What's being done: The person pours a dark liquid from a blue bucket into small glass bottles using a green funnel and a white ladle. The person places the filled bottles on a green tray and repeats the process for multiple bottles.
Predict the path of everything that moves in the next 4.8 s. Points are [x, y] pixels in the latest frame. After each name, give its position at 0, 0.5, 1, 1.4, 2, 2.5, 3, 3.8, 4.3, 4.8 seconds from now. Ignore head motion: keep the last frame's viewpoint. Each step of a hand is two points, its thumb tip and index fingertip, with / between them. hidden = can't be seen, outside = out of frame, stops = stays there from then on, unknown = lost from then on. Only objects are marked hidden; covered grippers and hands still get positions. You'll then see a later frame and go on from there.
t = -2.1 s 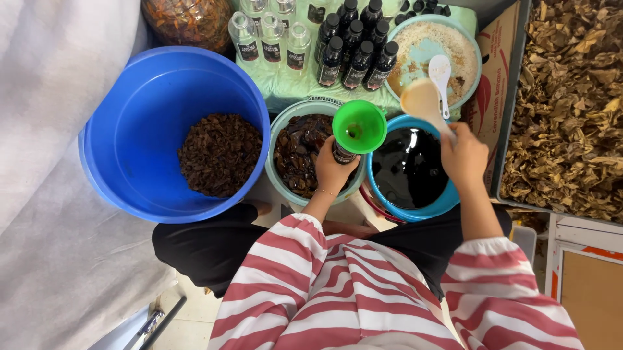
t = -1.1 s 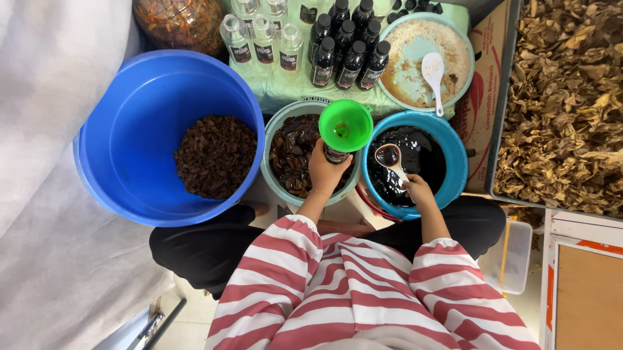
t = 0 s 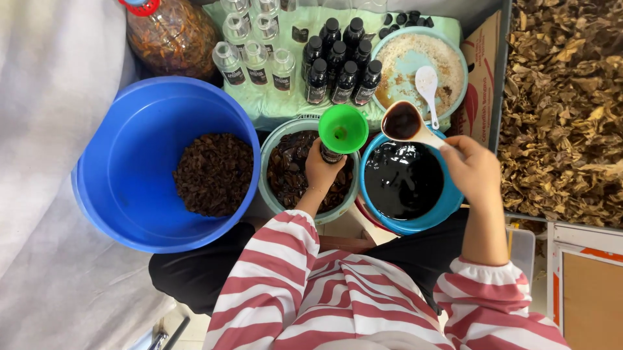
white ladle: [417, 129] [373, 115] [367, 112] [372, 108] [378, 108] [381, 106] [383, 109] [386, 109] stops
small labeled glass bottle of dark liquid: [331, 154] [332, 144] [330, 144] [332, 144] [332, 143] stops
left hand: [345, 157]/[326, 137] [346, 146]/[329, 128] stops
right hand: [443, 146]/[444, 143] [403, 131]/[404, 121] [393, 125]/[396, 116] [397, 127]/[405, 117] [404, 127]/[411, 119] [410, 125]/[415, 118] [410, 129]/[418, 121] [416, 129]/[422, 124] stops

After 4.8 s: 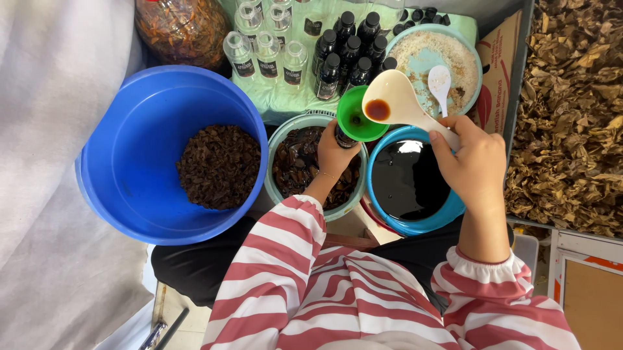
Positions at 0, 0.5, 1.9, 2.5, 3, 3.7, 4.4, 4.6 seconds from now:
green funnel: [358, 117] [353, 118] [371, 116] [391, 113] [425, 103] [403, 98] [406, 104] [406, 104]
white ladle: [406, 109] [414, 157] [334, 186] stops
small labeled glass bottle of dark liquid: [346, 137] [337, 142] [345, 142] [348, 136] [324, 148] [299, 143] [310, 128] [308, 122]
left hand: [359, 142]/[342, 121] [350, 145]/[334, 125] [359, 149]/[343, 126] [355, 147]/[340, 125] [339, 156]/[320, 135] [323, 146]/[295, 124] [332, 130]/[311, 110] [329, 123]/[307, 104]
right hand: [437, 132]/[442, 128] [424, 173]/[425, 176] [392, 95]/[387, 97] [413, 94]/[406, 96] [431, 105]/[438, 103] [390, 111]/[396, 110] [441, 50]/[447, 42] [438, 33]/[436, 20]

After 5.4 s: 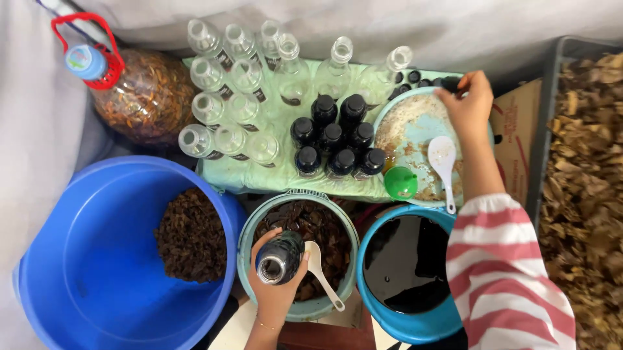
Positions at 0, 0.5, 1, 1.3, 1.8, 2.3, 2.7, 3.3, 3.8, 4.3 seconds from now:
small labeled glass bottle of dark liquid: [279, 259] [305, 329] outside outside outside outside [295, 300] [259, 104] [281, 113] [280, 115]
black bottle cap: [451, 85] [379, 306] outside outside [356, 348] [345, 342] [326, 263] hidden hidden hidden
left hand: [306, 255]/[279, 233] [337, 310]/[306, 277] [351, 345]/[334, 304] [355, 349]/[337, 303] [352, 335]/[336, 291] [345, 314]/[323, 278] [330, 298]/[276, 242] [274, 308]/[270, 297] [270, 303]/[267, 294] [270, 304]/[267, 296]
right hand: [436, 89]/[463, 88] [375, 316]/[375, 277] outside outside outside/[376, 331] [343, 349]/[345, 311] [324, 267]/[320, 231] [277, 101]/[274, 77] [291, 108]/[290, 93] [291, 116]/[285, 93]

